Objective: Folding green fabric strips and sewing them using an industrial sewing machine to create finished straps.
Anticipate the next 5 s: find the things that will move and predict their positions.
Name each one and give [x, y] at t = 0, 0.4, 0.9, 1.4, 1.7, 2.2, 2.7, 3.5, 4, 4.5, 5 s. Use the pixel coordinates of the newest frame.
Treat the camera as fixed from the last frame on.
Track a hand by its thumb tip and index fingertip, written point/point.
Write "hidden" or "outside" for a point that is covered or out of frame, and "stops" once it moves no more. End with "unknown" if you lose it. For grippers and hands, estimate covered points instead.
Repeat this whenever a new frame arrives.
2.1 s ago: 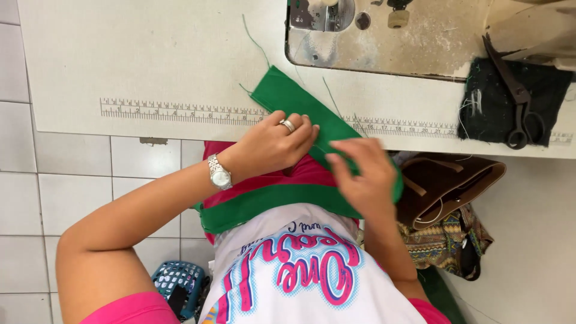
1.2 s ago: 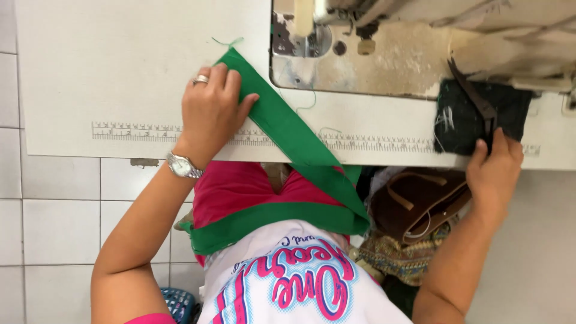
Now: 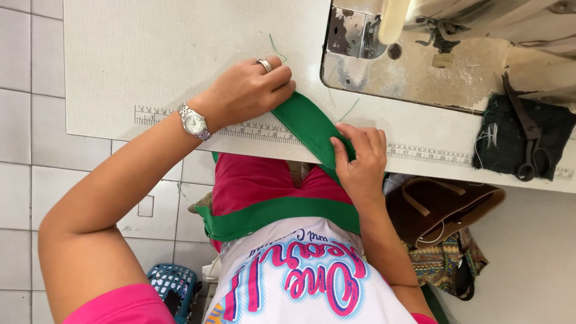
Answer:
long green fabric strip: [315, 133] [312, 134] [302, 125] [301, 119] [303, 121] [301, 125] [305, 131] [303, 127] [303, 126] [305, 126] [339, 128]
left hand: [282, 78]/[279, 86] [286, 90]/[278, 94] [298, 142]/[313, 100] [290, 132]/[290, 87] [290, 130]/[301, 92] [292, 136]/[293, 96] [290, 117]/[288, 109] [287, 100]/[280, 109] [285, 97]/[282, 106] [296, 119]/[290, 102] [354, 89]/[362, 78]
right hand: [336, 137]/[338, 129] [339, 139]/[329, 129] [309, 136]/[312, 113] [296, 137]/[313, 106] [299, 140]/[312, 113] [302, 147]/[312, 127] [323, 141]/[319, 133] [327, 139]/[315, 132] [324, 139]/[315, 133] [311, 145]/[313, 132] [338, 134]/[345, 114]

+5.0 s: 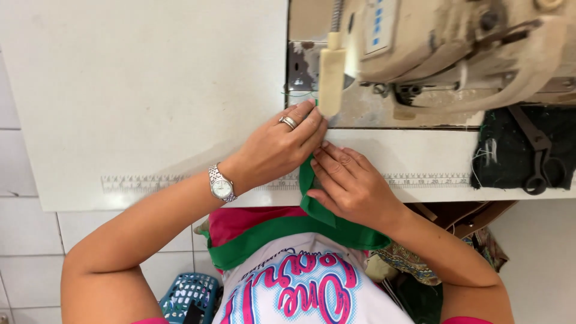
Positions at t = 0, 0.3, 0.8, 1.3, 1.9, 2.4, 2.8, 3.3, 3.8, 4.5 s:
long green fabric strip: [307, 180] [323, 170] [339, 177] [337, 177] [339, 179] [341, 179] [350, 180] [349, 171] [328, 201] [214, 233]
left hand: [319, 134]/[328, 120] [326, 118]/[337, 107] [329, 98]/[335, 88] [328, 97]/[331, 90] [329, 96]/[332, 87] [326, 90]/[333, 78] [323, 86]/[330, 72] [349, 178]/[324, 159] [334, 243]/[324, 209] outside
right hand: [305, 188]/[311, 164] [318, 168]/[323, 147] [324, 151]/[327, 132] [325, 146]/[327, 132] [327, 143]/[328, 131] [330, 138]/[330, 125] [336, 129]/[332, 116] [357, 185]/[370, 175] [341, 235]/[336, 223] [338, 225]/[334, 208]

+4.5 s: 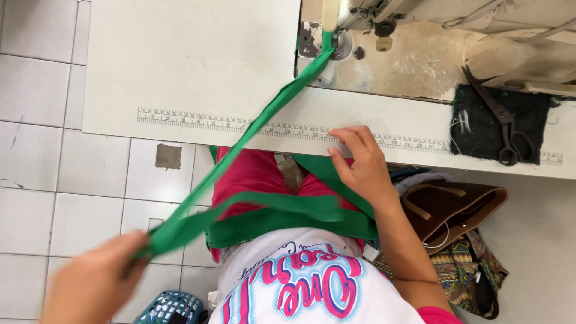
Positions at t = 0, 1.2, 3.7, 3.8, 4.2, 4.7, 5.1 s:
long green fabric strip: [220, 169] [271, 145] hidden [263, 131] [314, 129] [280, 130] [286, 132]
left hand: [149, 260]/[151, 253] [268, 180]/[263, 166] unknown
right hand: [332, 146]/[330, 130] [299, 126]/[287, 121] outside outside [373, 137]/[371, 129] [298, 122]/[297, 112] [302, 111]/[307, 109]

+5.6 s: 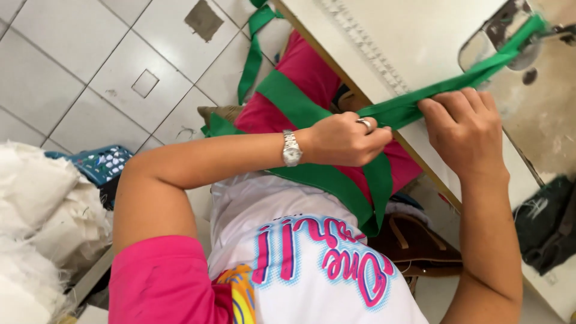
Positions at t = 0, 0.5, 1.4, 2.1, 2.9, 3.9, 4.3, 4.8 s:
long green fabric strip: [398, 111] [399, 110] [399, 111] [416, 123] [422, 132] [425, 135] [438, 127] [457, 124]
left hand: [385, 137]/[366, 142] [383, 135]/[374, 134] [382, 131]/[384, 131] [392, 145]/[393, 143] [399, 159]/[392, 156] [408, 158]/[394, 164] [419, 165]/[404, 157] [483, 100]/[505, 82]
right hand: [437, 97]/[425, 110] [423, 113]/[423, 119] [421, 115]/[422, 115] [429, 133]/[429, 120] [466, 123]/[469, 104] [423, 160]/[413, 144] [422, 162]/[416, 149] [440, 170]/[432, 155]

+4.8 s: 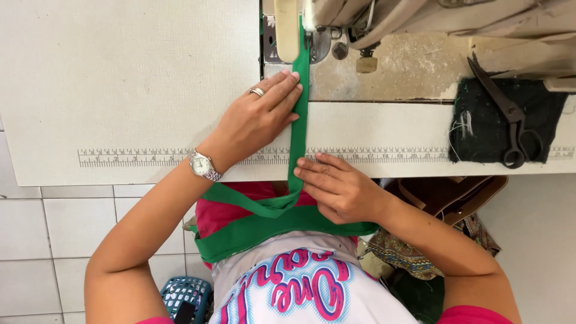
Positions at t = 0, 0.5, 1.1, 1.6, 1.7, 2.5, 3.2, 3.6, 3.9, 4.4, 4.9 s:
long green fabric strip: [298, 148] [296, 150] [297, 144] [298, 146] [298, 146] [295, 143] [287, 130] [295, 100] [292, 150] [265, 202] [257, 205]
left hand: [303, 112]/[304, 88] [310, 111]/[309, 89] [310, 94]/[314, 75] [303, 84]/[310, 70] [302, 84]/[308, 71] [301, 79]/[305, 73] [295, 59]/[295, 56] [300, 111]/[283, 108] [285, 179]/[282, 168] [271, 231]/[265, 237] [261, 226]/[252, 213]
right hand: [315, 194]/[301, 186] [314, 190]/[300, 181] [314, 176]/[300, 171] [318, 157]/[302, 154] [318, 154]/[302, 151] [324, 120]/[305, 114] [314, 97]/[301, 89] [311, 98]/[298, 80] [315, 93]/[309, 81] [288, 148]/[281, 134] [273, 180]/[265, 175]

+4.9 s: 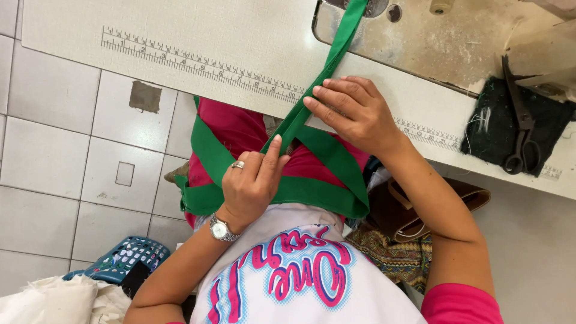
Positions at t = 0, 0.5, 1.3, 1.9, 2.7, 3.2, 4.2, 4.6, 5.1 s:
long green fabric strip: [288, 131] [296, 138] [309, 130] [307, 137] [346, 73] [345, 72] [338, 95] [342, 84] [342, 73]
left hand: [283, 156]/[280, 139] [296, 162]/[302, 157] [305, 162]/[306, 155] [308, 165]/[310, 160] [342, 119]/[339, 112] [335, 123]/[339, 112] [356, 61]/[365, 42] [352, 51]/[369, 31] [354, 35]/[376, 13]
right hand: [313, 106]/[306, 101] [320, 122]/[314, 117] [332, 92]/[345, 46] [323, 138]/[314, 120] [331, 128]/[328, 128] [335, 120]/[334, 124] [339, 118]/[339, 118] [344, 108]/[344, 107] [344, 90]/[342, 89]

